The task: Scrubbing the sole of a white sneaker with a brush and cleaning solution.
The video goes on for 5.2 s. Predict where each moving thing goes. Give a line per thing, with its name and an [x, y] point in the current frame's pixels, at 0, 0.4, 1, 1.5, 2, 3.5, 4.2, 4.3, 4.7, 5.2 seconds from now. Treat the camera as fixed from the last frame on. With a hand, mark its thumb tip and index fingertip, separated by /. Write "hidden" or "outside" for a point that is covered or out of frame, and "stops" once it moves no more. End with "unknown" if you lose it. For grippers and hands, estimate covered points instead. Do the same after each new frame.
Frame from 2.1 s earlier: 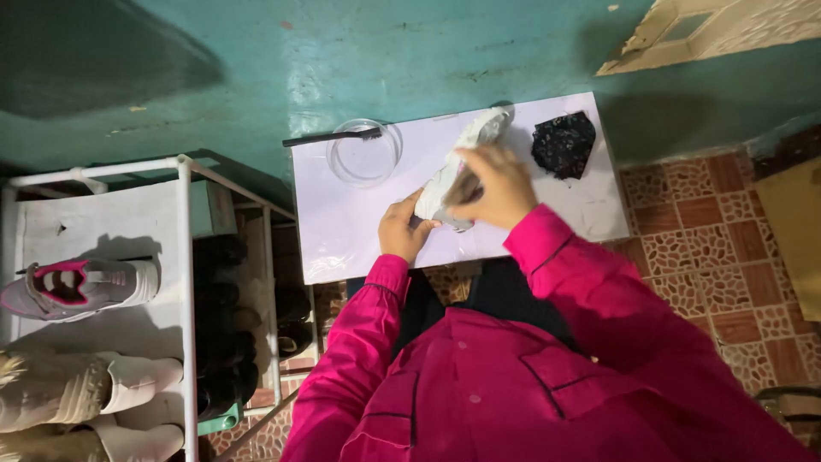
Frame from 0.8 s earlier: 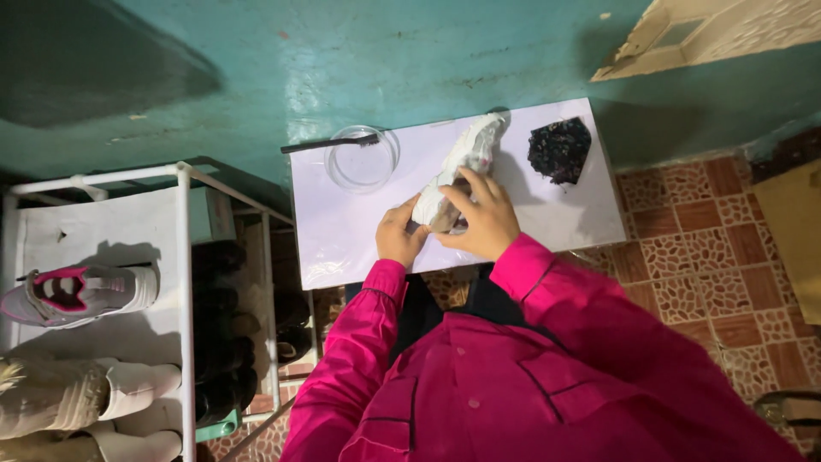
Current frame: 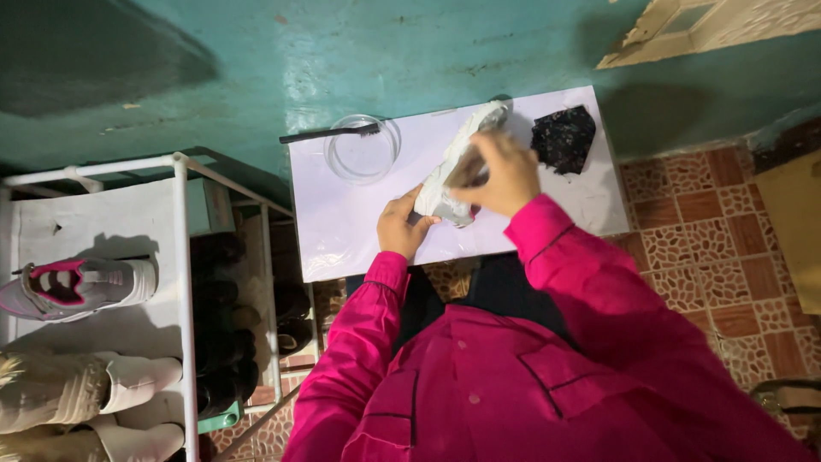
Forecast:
wooden scrub brush: [467, 169] [470, 171] [484, 185] [464, 225] [474, 198] [461, 166] [458, 165] [452, 174] [463, 166] [457, 175]
right hand: [454, 193]/[469, 141] [458, 190]/[473, 143] [472, 209]/[485, 161] [458, 251]/[453, 208] [462, 223]/[466, 171] [448, 189]/[461, 134] [448, 190]/[455, 134] [444, 201]/[449, 143] [452, 190]/[462, 132] [446, 200]/[454, 144]

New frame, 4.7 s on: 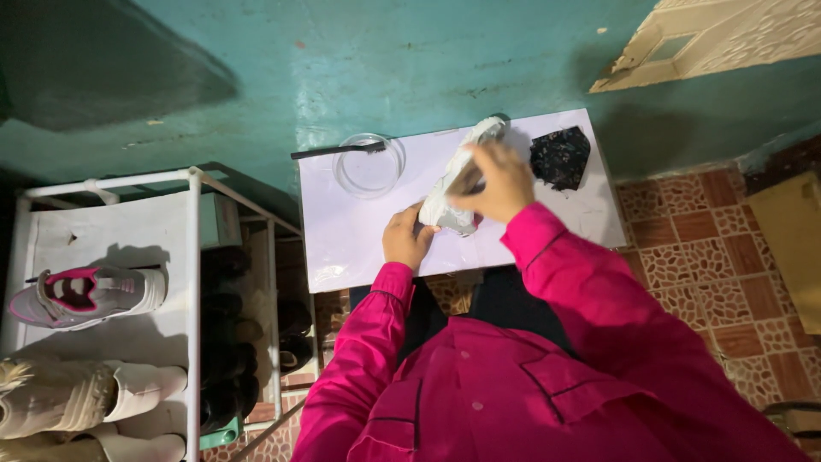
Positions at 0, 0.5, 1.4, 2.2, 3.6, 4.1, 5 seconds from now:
wooden scrub brush: [464, 180] [459, 189] [483, 192] [479, 234] [473, 199] [466, 207] [478, 159]
right hand: [455, 203]/[463, 148] [448, 212]/[456, 159] [471, 218]/[486, 166] [472, 260]/[462, 228] [460, 218]/[473, 170] [457, 233]/[455, 181] [465, 181]/[482, 131]

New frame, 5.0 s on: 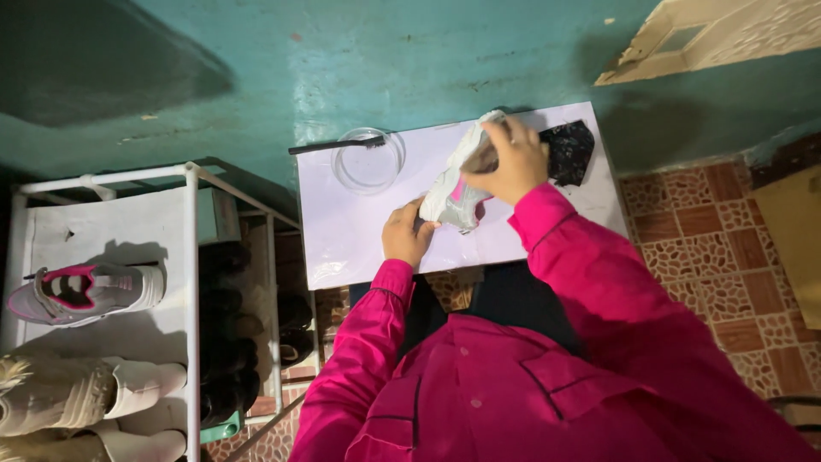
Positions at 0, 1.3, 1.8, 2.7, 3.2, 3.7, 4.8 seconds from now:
wooden scrub brush: [480, 155] [479, 168] [451, 193] [468, 176] [457, 205] [455, 205] [455, 183]
right hand: [466, 177]/[484, 127] [470, 192]/[480, 140] [442, 214]/[448, 165] [457, 198]/[467, 150] [453, 229]/[447, 179] [447, 230]/[446, 187] [442, 205]/[455, 161]

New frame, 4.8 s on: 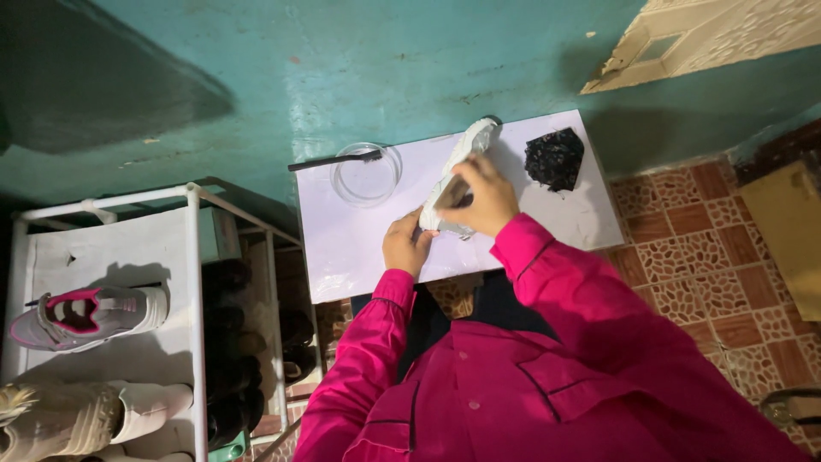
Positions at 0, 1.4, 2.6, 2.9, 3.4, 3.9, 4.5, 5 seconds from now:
white and grey sneaker with pink accents: [454, 173] [452, 175] [451, 172] [452, 174] [451, 174] [452, 174] [462, 173] [445, 191]
wooden scrub brush: [453, 193] [455, 175] [452, 177] [454, 170] [455, 171] [459, 173] [508, 166] [481, 173]
left hand: [441, 231]/[424, 206] [436, 229]/[424, 204] [437, 230]/[424, 205] [437, 230]/[424, 205] [436, 230]/[423, 205] [435, 230]/[422, 205] [473, 237]/[416, 195] [444, 249]/[390, 208]
right hand: [441, 214]/[452, 172] [443, 199]/[453, 150] [440, 201]/[450, 150] [444, 195]/[451, 150] [445, 196]/[457, 154] [448, 194]/[461, 154] [491, 174]/[512, 144] [463, 192]/[497, 144]

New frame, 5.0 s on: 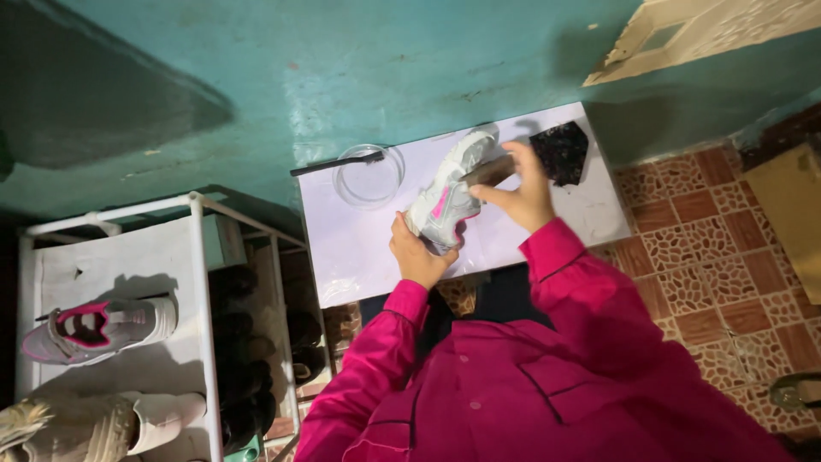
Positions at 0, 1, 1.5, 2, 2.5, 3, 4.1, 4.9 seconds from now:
white and grey sneaker with pink accents: [452, 191] [447, 187] [448, 185] [451, 173] [447, 184] stops
wooden scrub brush: [489, 172] [439, 198] [445, 193] [438, 212] [447, 188] [437, 212] [442, 191] [449, 204]
left hand: [453, 250]/[397, 211] [458, 249]/[411, 210] [444, 235]/[417, 208] stops
right hand: [472, 192]/[504, 143] [429, 218]/[439, 177] [436, 214]/[441, 168] [430, 237]/[427, 189] [436, 212]/[447, 162] [429, 239]/[427, 186] [434, 216]/[441, 170] [442, 230]/[442, 176]

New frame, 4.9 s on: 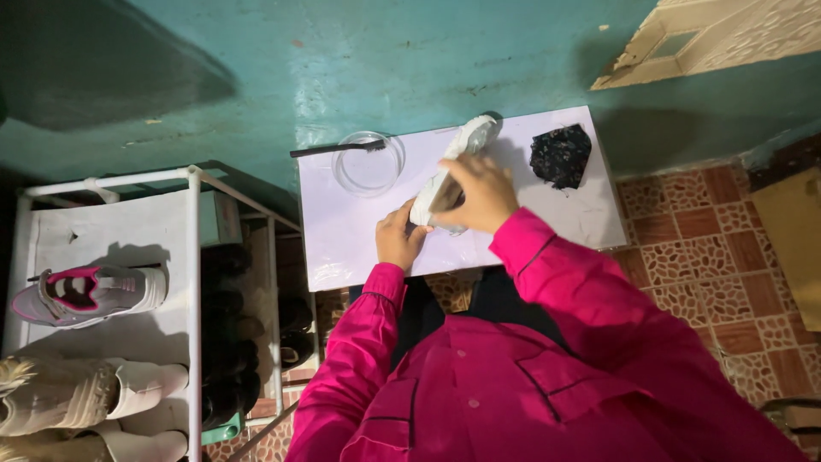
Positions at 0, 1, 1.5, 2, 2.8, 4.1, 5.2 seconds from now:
wooden scrub brush: [445, 194] [459, 201] [461, 209] [465, 206] [457, 195] [469, 175] [479, 185]
right hand: [436, 218]/[440, 165] [456, 223]/[451, 170] [458, 233]/[450, 182] [458, 231]/[456, 170] [448, 215]/[455, 166] [458, 196]/[474, 152] [470, 210]/[483, 159]

